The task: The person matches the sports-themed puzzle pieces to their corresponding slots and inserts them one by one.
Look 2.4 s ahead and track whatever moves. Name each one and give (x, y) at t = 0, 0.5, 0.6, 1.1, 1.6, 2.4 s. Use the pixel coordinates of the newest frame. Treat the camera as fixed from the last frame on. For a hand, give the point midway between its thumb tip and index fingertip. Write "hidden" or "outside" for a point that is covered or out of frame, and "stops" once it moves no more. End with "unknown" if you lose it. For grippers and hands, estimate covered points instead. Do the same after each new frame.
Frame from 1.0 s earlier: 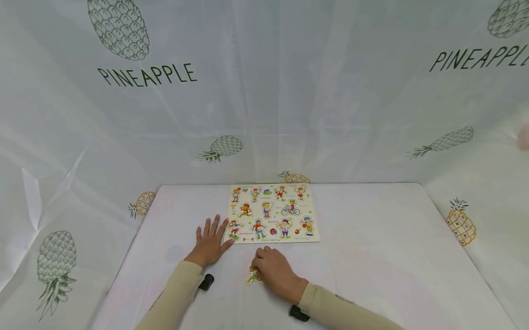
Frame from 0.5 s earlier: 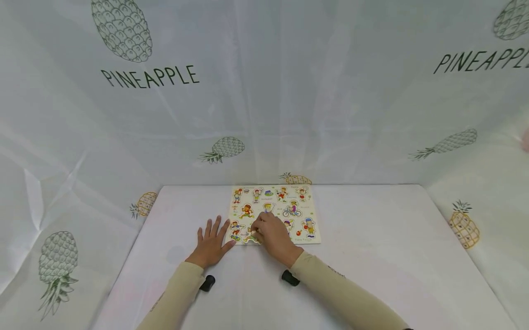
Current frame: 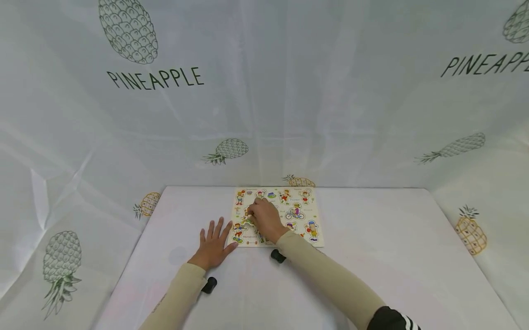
right hand: (249, 219) (249, 215) (248, 214) (248, 214) (269, 218) (328, 219)

